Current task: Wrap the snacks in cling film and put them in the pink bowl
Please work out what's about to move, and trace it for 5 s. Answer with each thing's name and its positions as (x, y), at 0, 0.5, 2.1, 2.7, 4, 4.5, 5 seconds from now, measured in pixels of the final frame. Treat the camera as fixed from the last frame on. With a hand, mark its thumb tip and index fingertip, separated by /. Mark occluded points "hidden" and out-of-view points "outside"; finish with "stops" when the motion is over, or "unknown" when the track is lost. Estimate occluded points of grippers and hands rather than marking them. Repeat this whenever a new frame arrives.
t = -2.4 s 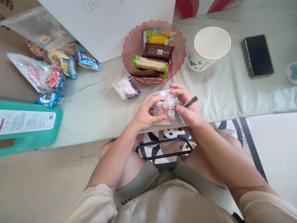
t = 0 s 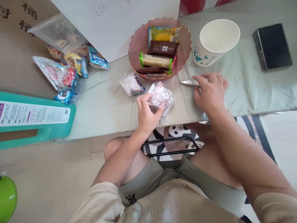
clear cling film sheet: (161, 97) (161, 102) (163, 116) (163, 115) hidden (154, 105) (159, 107)
brown snack packet with barcode: (160, 98) (162, 102) (160, 102) (159, 100) (172, 113) (172, 89) (171, 62)
flat white snack packet: (163, 104) (159, 104) (158, 106) (154, 107) (159, 111) (158, 91) (157, 72)
left hand: (163, 105)/(152, 96) (143, 100)/(142, 101) (146, 110)/(144, 112) (146, 91)/(146, 95) unknown
right hand: (196, 88)/(191, 81) (180, 103)/(171, 101) (184, 119)/(177, 121) (165, 113)/(152, 108) (170, 114)/(165, 109) unknown

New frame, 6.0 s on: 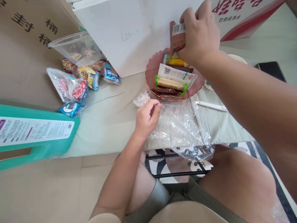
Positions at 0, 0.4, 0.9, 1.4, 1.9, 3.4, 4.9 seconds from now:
clear cling film sheet: (180, 128) (178, 130) (176, 127) (184, 132) (184, 121) (171, 118) (161, 115)
brown snack packet with barcode: (178, 36) (156, 65) (153, 70) stops
left hand: (161, 105)/(160, 110) (162, 105)/(160, 110) (160, 104)/(159, 109) (172, 122)/(159, 109) (149, 99)/(145, 101) (148, 105)/(148, 105) (127, 104)/(126, 101)
right hand: (182, 53)/(183, 23) (164, 59)/(158, 52) (185, 67)/(182, 60) (201, 110)/(205, 110) (210, 111)/(215, 107) (198, 114)/(199, 109) (206, 114)/(208, 113)

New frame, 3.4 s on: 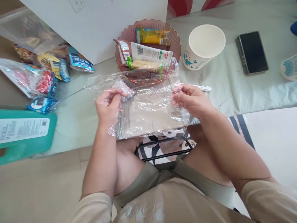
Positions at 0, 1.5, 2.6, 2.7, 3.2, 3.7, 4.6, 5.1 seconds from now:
clear cling film sheet: (146, 104) (135, 103) (157, 101) (158, 99) (154, 101) (153, 99) (157, 107) (165, 107)
left hand: (122, 93)/(121, 93) (98, 94)/(94, 91) (136, 103)/(129, 93) (133, 102)/(125, 90) (130, 98)/(129, 94) (130, 101)/(130, 96) (137, 105)/(131, 102) (138, 112)/(133, 106)
right hand: (171, 97)/(173, 92) (178, 96)/(182, 95) (187, 87)/(188, 90) (188, 85)/(189, 90) (179, 95)/(182, 103) (187, 89)/(188, 81) (182, 99)/(176, 100) (190, 103)/(186, 91)

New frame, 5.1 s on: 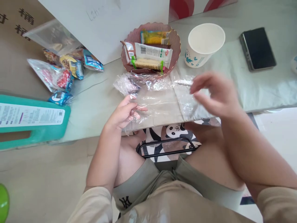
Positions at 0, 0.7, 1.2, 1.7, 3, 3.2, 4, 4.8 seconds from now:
clear cling film sheet: (165, 101) (162, 103) (164, 108) (164, 114) (159, 109) (161, 103) (163, 92) (167, 112)
left hand: (139, 105)/(134, 100) (140, 112)/(139, 104) (142, 101)/(139, 102) (140, 102)/(140, 107) (150, 103)/(143, 90) (138, 92)/(143, 86) (154, 102)/(154, 94) (147, 95)/(147, 98)
right hand: (186, 95)/(183, 84) (184, 111)/(190, 113) (188, 104)/(186, 98) (187, 112)/(200, 116) (166, 106)/(170, 107) (165, 96)/(171, 96) (167, 95)/(171, 97) (165, 92)/(175, 93)

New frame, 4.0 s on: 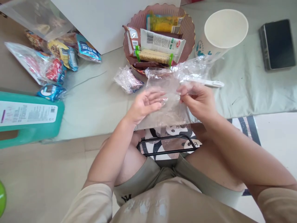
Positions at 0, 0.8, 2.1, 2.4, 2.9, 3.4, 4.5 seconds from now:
clear cling film sheet: (173, 92) (177, 114) (168, 112) (169, 95) (168, 95) (166, 99) (172, 108)
left hand: (163, 103)/(162, 93) (155, 93)/(153, 97) (167, 111)/(165, 104) (163, 98)/(161, 92) (157, 97)/(155, 93) (154, 101)/(153, 95) (171, 108)/(173, 94)
right hand: (177, 94)/(181, 97) (178, 93)/(187, 93) (174, 104)/(179, 99) (174, 97)/(174, 94) (176, 94)/(180, 92) (174, 101)/(176, 95) (170, 113)/(166, 106)

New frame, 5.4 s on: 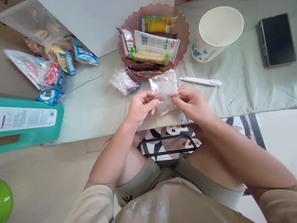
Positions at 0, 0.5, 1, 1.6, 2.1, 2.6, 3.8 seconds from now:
clear cling film sheet: (165, 91) (169, 88) (164, 94) (160, 99) (165, 99) (167, 101) (169, 87)
left hand: (162, 100)/(158, 99) (165, 100)/(158, 104) (154, 97)/(148, 82) (152, 94)/(156, 91) (165, 104)/(167, 97) (159, 100)/(161, 91) (168, 89)/(152, 79)
right hand: (168, 98)/(167, 100) (169, 96)/(169, 104) (166, 107)/(169, 110) (165, 104)/(167, 103) (165, 97)/(175, 88) (170, 98)/(175, 91) (177, 91)/(180, 78)

